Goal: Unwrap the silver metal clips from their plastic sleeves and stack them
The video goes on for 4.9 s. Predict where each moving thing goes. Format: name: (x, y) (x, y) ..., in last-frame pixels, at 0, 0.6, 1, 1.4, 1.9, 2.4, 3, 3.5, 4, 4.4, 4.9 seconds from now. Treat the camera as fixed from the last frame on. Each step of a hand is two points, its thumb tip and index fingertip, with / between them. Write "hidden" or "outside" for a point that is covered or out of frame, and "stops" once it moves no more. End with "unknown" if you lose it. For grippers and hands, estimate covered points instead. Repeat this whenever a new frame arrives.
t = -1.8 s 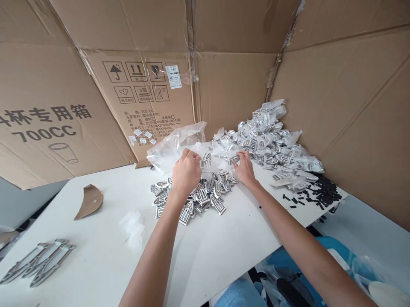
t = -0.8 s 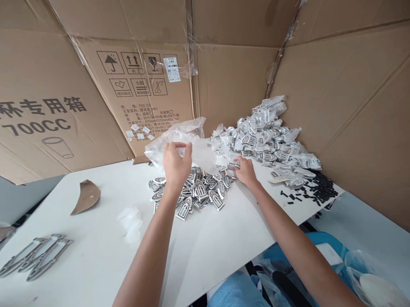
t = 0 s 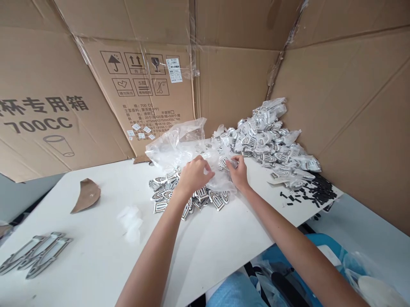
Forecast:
bunch of clear plastic sleeves: (215, 171) (208, 156) (212, 153) (210, 149) (203, 149) (196, 150) (195, 155) (193, 150) (177, 142) (189, 146) (203, 150)
silver metal clip: (225, 164) (229, 160) (229, 156) (221, 158) (211, 161) (205, 161) (199, 162) hidden hidden hidden hidden
silver metal clip: hidden hidden hidden hidden hidden hidden hidden hidden (252, 159) (233, 155) (224, 160)
left hand: (211, 173)/(210, 174) (194, 160)/(201, 160) (201, 163)/(212, 164) (219, 162)/(216, 161) (210, 160)/(207, 161) (200, 157)/(199, 162) (191, 149)/(191, 163) (189, 147)/(189, 154) (165, 139)/(168, 144) (192, 147)/(190, 153) (202, 155)/(209, 157)
right hand: (228, 161)/(233, 160) (232, 157)/(234, 161) (233, 156)/(235, 158) (224, 164)/(227, 163) (223, 160)/(227, 167) (234, 168)/(234, 167) (240, 168)/(240, 164) (241, 169)/(243, 165) (252, 154)/(250, 155) (239, 150)/(236, 152) (222, 160)/(225, 158)

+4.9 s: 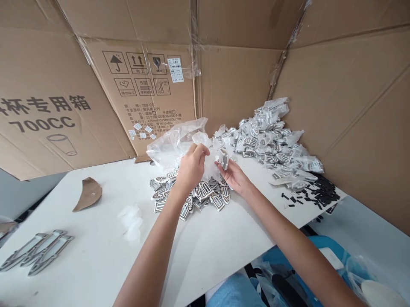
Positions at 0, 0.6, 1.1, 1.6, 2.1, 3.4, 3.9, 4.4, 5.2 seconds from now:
bunch of clear plastic sleeves: (204, 150) (206, 149) (209, 148) (201, 145) (199, 144) (194, 144) (201, 151) (207, 150) (195, 117)
silver metal clip: (224, 160) (219, 161) (219, 162) (211, 155) (210, 158) (206, 157) (208, 160) (211, 158) hidden
left hand: (202, 155)/(209, 157) (219, 170)/(215, 161) (219, 167)/(214, 163) (206, 157)/(207, 157) (204, 156)/(207, 157) (200, 155)/(202, 157) (204, 155)/(203, 157) (205, 151)/(205, 154) (203, 125)/(197, 126)
right hand: (223, 160)/(226, 158) (217, 166)/(221, 163) (219, 170)/(223, 159) (224, 166)/(225, 164) (230, 161)/(231, 157) (224, 164)/(229, 156) (222, 167)/(226, 158) (228, 167)/(232, 161) (234, 161)/(235, 159)

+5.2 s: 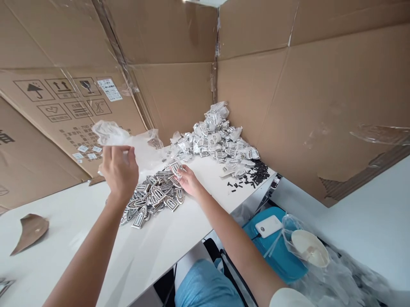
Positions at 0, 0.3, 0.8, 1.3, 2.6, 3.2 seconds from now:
bunch of clear plastic sleeves: (125, 143) (153, 155) (162, 154) (163, 152) (203, 188) (204, 189)
left hand: (133, 149)/(131, 149) (158, 165)/(157, 163) (172, 167)/(172, 165) (172, 162)/(174, 165) (173, 167)/(179, 163) (184, 175)/(191, 180)
right hand: (177, 170)/(181, 168) (177, 170)/(181, 169) (176, 169)/(183, 169) (181, 166)/(183, 158) (200, 184)/(204, 181) (198, 189)/(200, 187)

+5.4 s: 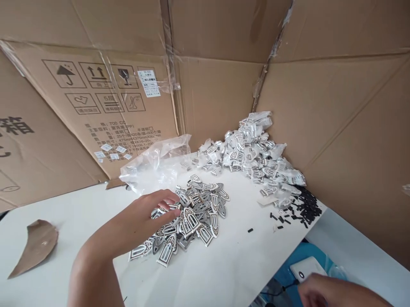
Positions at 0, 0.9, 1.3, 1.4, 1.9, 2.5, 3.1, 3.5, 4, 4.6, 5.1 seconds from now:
silver metal clip: hidden (214, 169) (189, 177) (184, 174) (169, 168) (185, 161) hidden hidden hidden hidden hidden
bunch of clear plastic sleeves: hidden hidden hidden hidden hidden hidden hidden hidden (196, 171) (182, 175) (167, 179)
left hand: (178, 209)/(179, 204) (177, 200)/(175, 200) (197, 194)/(196, 183) (192, 186)/(192, 179) (165, 164)/(169, 164) (154, 165)/(156, 171) (169, 171)/(168, 180) (175, 174)/(173, 183) (178, 176)/(176, 185) (186, 186)/(179, 169) (164, 190)/(165, 189)

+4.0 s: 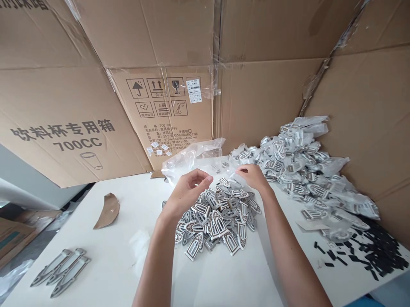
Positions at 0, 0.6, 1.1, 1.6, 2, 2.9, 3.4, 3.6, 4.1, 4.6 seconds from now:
bunch of clear plastic sleeves: (227, 173) (217, 176) (203, 177) (194, 178) (198, 180) (199, 180) (203, 181) (204, 184) stops
silver metal clip: hidden hidden hidden hidden hidden hidden (231, 163) (241, 162) (238, 165) (239, 175)
left hand: (215, 177)/(211, 184) (220, 187)/(214, 170) (200, 187)/(201, 186) (190, 184)/(192, 185) (195, 183)/(196, 186) (197, 183)/(197, 187) (199, 182)/(198, 186) (201, 183)/(200, 187) stops
right hand: (238, 172)/(236, 177) (224, 174)/(224, 179) (218, 162)/(222, 164) unknown

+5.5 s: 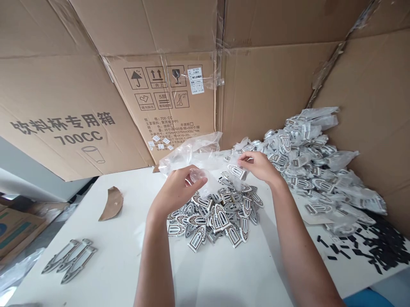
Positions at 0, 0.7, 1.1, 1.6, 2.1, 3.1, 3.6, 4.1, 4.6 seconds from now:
bunch of clear plastic sleeves: (209, 178) (208, 177) (215, 174) (205, 182) (202, 182) (206, 198) (202, 196) stops
silver metal clip: hidden hidden hidden (247, 160) (247, 158) (213, 167) (210, 161) hidden hidden
left hand: (207, 177)/(205, 181) (205, 173)/(203, 175) (215, 178)/(215, 180) (204, 172)/(203, 177) (202, 170)/(195, 166) (212, 173)/(214, 176) (209, 169)/(209, 171) stops
right hand: (238, 162)/(238, 164) (233, 158)/(233, 160) (216, 169)/(216, 171) (243, 162)/(243, 164) (248, 150)/(248, 154) (213, 159)/(217, 160) (212, 163)/(207, 160) (239, 154)/(241, 163) (240, 151)/(241, 160)

